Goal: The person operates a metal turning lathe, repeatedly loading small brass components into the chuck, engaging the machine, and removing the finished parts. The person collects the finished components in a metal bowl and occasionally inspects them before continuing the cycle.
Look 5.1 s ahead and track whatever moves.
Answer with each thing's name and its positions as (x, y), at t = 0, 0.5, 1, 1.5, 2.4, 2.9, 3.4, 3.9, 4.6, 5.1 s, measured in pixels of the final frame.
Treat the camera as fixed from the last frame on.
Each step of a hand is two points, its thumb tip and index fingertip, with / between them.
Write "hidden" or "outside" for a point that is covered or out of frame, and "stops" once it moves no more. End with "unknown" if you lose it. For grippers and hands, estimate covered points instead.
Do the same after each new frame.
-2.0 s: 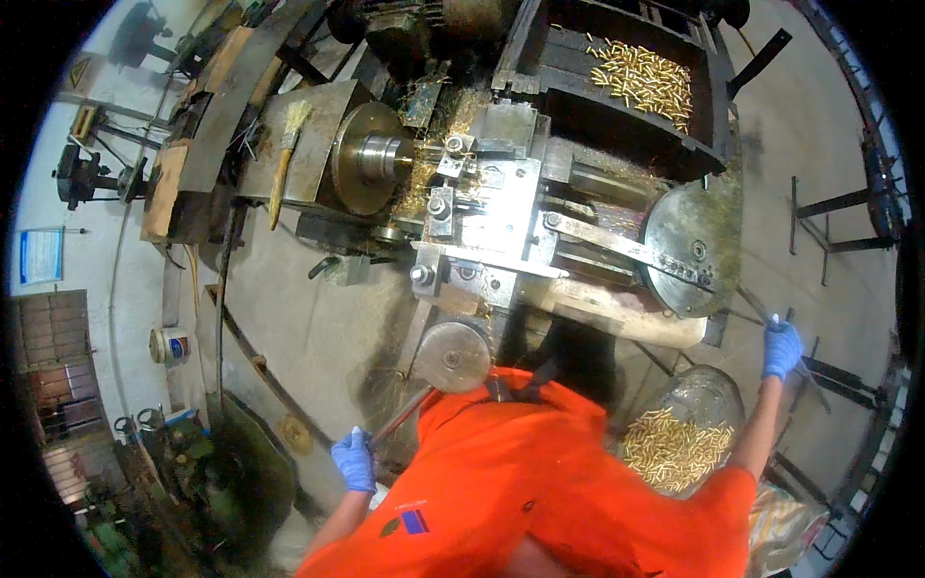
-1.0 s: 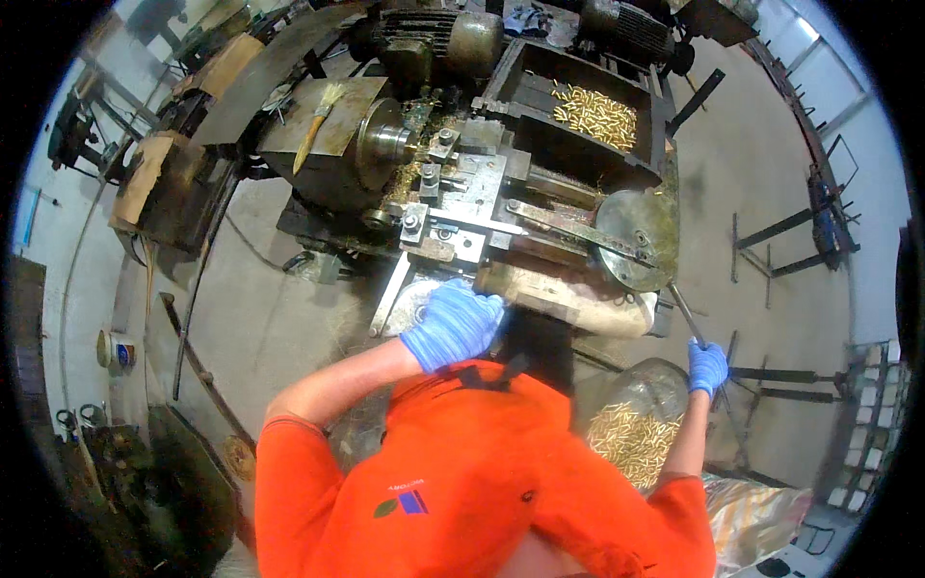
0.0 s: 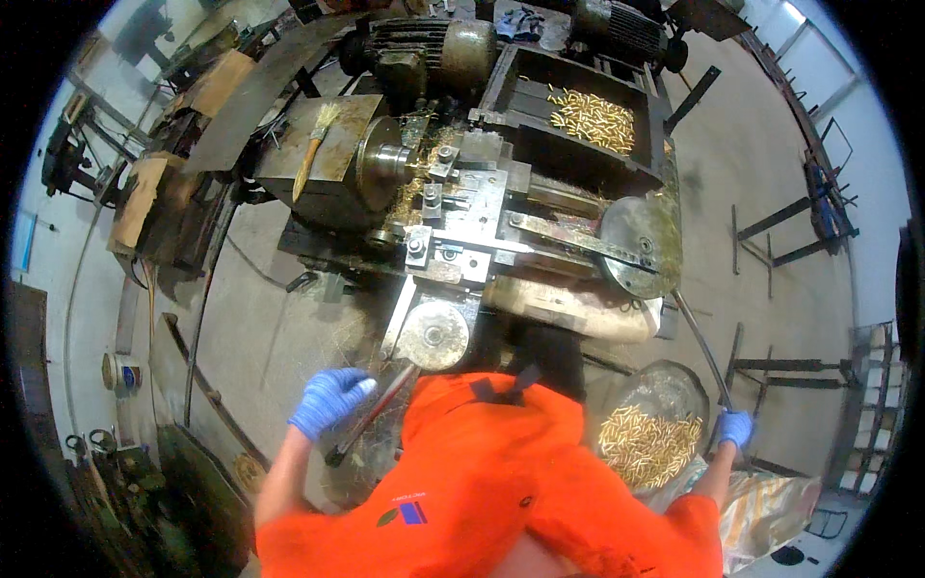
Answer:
short steel lever with black grip: (373, 412) (382, 398) (379, 399) (378, 399) (343, 344) (338, 299) stops
long feed lever on steel disc: (710, 364) (706, 373) (698, 378) (687, 375) (726, 284) (681, 375) (714, 322) (733, 267) stops
steel tool slide with cutters: (465, 214) (464, 215) (465, 215) (462, 216) (473, 207) (454, 186) (462, 189) (473, 182) stops
left hand: (372, 385)/(365, 378) (408, 398)/(389, 398) (403, 400)/(394, 394) (407, 405)/(391, 398) (288, 298)/(296, 313) (303, 241)/(309, 256) (310, 245)/(315, 257) (300, 286)/(299, 284) (313, 314)/(306, 310) (216, 291)/(213, 286)
right hand: (726, 410)/(734, 420) (717, 420)/(728, 429) (707, 432)/(716, 440) (676, 373)/(696, 369) (723, 286)/(727, 290) (678, 379)/(691, 391) (712, 320)/(721, 321) (682, 325)/(706, 306) (672, 319)/(685, 316) (479, 190)/(495, 170)

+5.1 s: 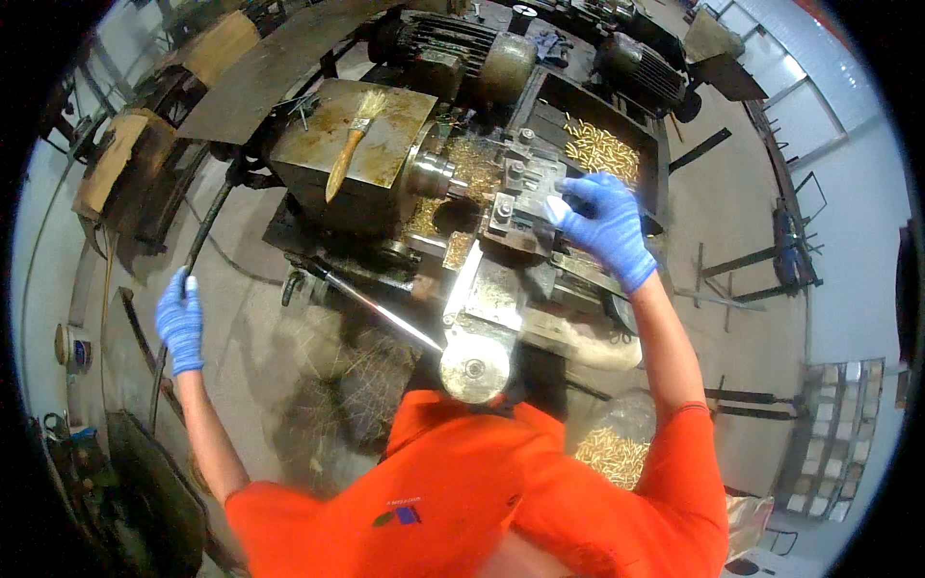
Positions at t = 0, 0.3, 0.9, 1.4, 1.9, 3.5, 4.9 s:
long curved steel lever: (176, 303) (177, 304) (227, 308) stops
wooden-handled paintbrush: (353, 140) (353, 140) (353, 140) (353, 140) (353, 140) (353, 140) (453, 148)
small brass component: (474, 192) (474, 192) hidden hidden (511, 308) (516, 290) (579, 314)
left hand: (191, 278)/(185, 271) (161, 306)/(174, 327) (209, 329)/(222, 351) (414, 263)/(414, 253) (516, 294)/(522, 308) (503, 301)/(525, 302) (444, 140)/(433, 137)
right hand: (550, 209)/(563, 190) (476, 212)/(489, 195) (438, 210)/(464, 197) (495, 318)/(506, 303) (545, 350)/(559, 323) (525, 350)/(536, 309) (568, 320)/(578, 302)

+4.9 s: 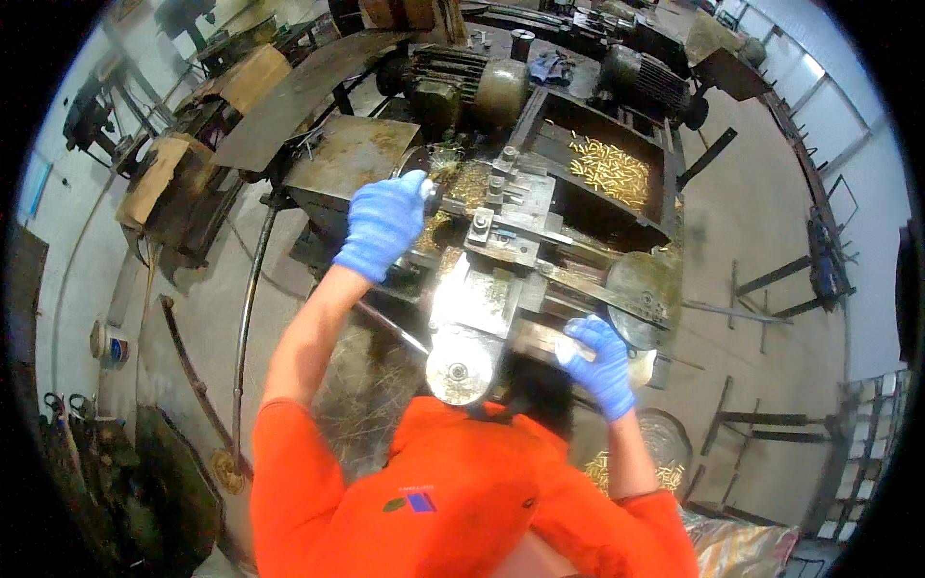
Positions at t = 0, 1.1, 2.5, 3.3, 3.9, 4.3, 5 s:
long curved steel lever: (244, 325) (244, 325) (244, 325) (244, 325) (244, 325) (244, 325) (247, 304)
wooden-handled paintbrush: (428, 191) (466, 151) hidden (356, 163) stops
small brass component: (578, 347) (600, 368) hidden hidden hidden hidden hidden
small brass component: hidden hidden hidden (631, 455) (581, 343) (543, 330) hidden
left hand: (425, 185)/(418, 184) (468, 155)/(454, 162) (304, 169)/(301, 150) (288, 203)/(291, 183) (576, 346)/(568, 346) (542, 333)/(537, 341) (251, 351)/(251, 363)
right hand: (561, 352)/(571, 333) (589, 369)/(597, 362) (660, 461)/(672, 464) (614, 457)/(626, 454) (559, 382)/(573, 361) (532, 362)/(539, 346) (444, 232)/(464, 222)

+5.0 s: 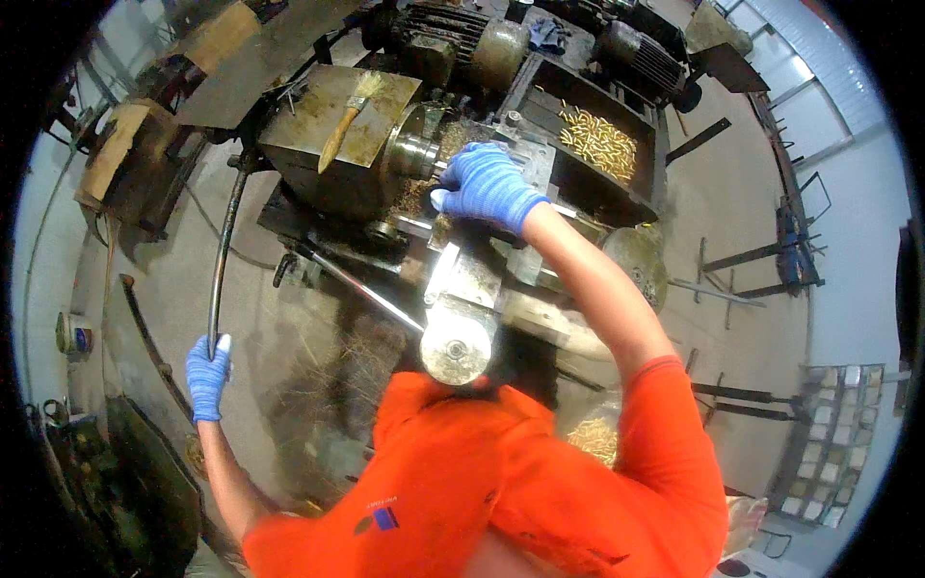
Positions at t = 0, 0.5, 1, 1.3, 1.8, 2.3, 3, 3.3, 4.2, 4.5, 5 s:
short steel lever with black grip: (361, 289) (361, 289) (361, 289) (361, 289) (361, 289) (357, 291) (355, 295) (357, 292) (349, 290) (348, 288) (321, 346)
long feed lever on steel disc: (715, 293) (715, 293) (715, 293) (715, 293) (715, 293) (695, 293) (664, 379) (661, 381) (655, 390) (684, 343) (711, 339)
long curved steel lever: (218, 282) (210, 301) (171, 265) (160, 283) stops
steel tool slide with cutters: (523, 159) (523, 159) (523, 159) (523, 159) (523, 159) (509, 183) (512, 181) (512, 179) (516, 180) (510, 176) (509, 186)
left hand: (222, 333)/(223, 346) (219, 362)/(215, 369) (152, 306)/(151, 300) (201, 268)/(189, 257) (256, 259)/(253, 251) (316, 225)/(314, 228) (295, 209)/(295, 209) (296, 206)/(297, 207) (300, 206)/(299, 207) (306, 212)/(305, 214) (270, 315)/(272, 319)
right hand: (440, 197)/(459, 186) (428, 200)/(448, 184) (421, 193)/(458, 182) (515, 199)/(529, 186) (658, 318)/(664, 321) (685, 304)/(697, 295) (669, 416)/(677, 426) (662, 421)/(671, 432) (647, 402)/(660, 405) (683, 344)/(691, 346) (721, 345)/(727, 348)

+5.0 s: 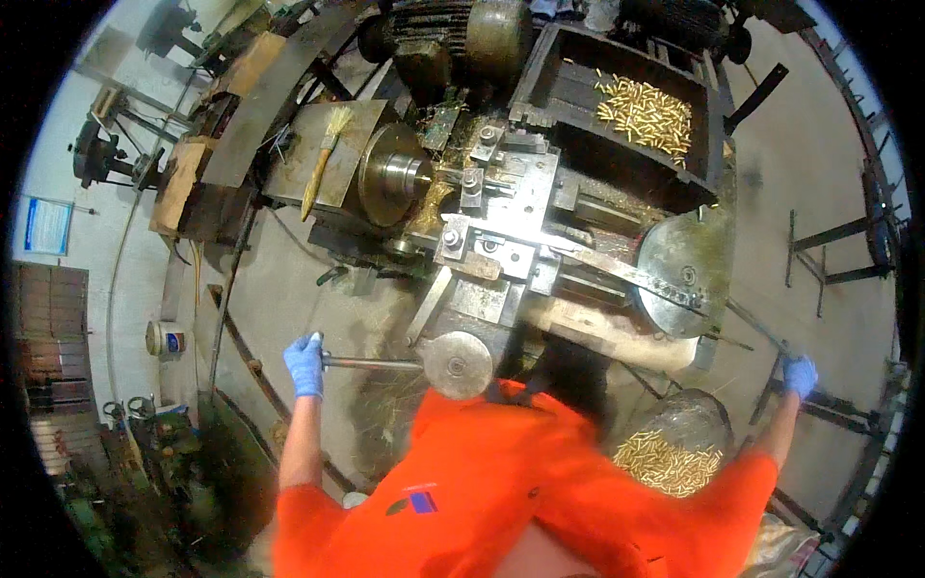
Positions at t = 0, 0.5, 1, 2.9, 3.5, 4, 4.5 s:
short steel lever with black grip: (361, 363) (360, 378) (361, 374) (362, 387) (362, 387) (358, 382) (354, 380)
long feed lever on steel disc: (781, 347) (757, 381) (750, 384) (748, 405) (747, 400) (746, 399) (738, 408)
right hand: (791, 355)/(797, 358) (770, 404)/(773, 414) (757, 416)/(764, 425) (746, 421)/(754, 431) (745, 425)/(755, 435) (742, 429)/(752, 441) (736, 439)/(744, 450)

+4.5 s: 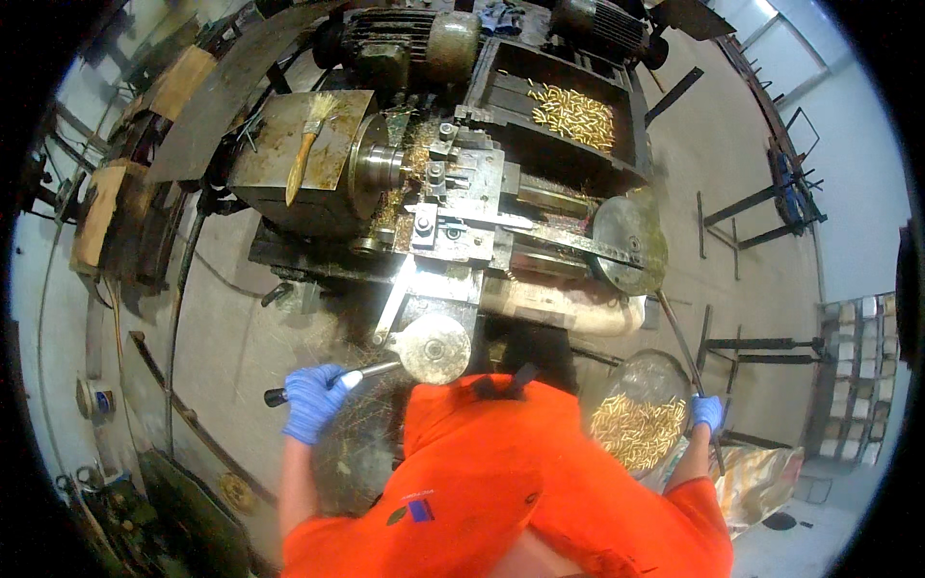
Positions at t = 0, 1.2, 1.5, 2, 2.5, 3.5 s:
short steel lever with black grip: (335, 380) (337, 381) (339, 380) (332, 384) (364, 435) (391, 411)
long feed lever on steel disc: (691, 367) (681, 377) (675, 373) (715, 264) (712, 277) (690, 344)
steel tool slide with cutters: (462, 202) (458, 199) (448, 196) (451, 209) (441, 241) (434, 232)
left hand: (356, 378)/(342, 375) (358, 374)/(343, 373) (339, 372)/(330, 371) (290, 370)/(292, 384) (322, 447)/(334, 461) (403, 406)/(385, 389)
right hand: (696, 396)/(707, 405) (681, 412)/(693, 420) (667, 384)/(684, 383) (709, 260)/(722, 251) (710, 267)/(715, 271) (694, 356)/(703, 362)

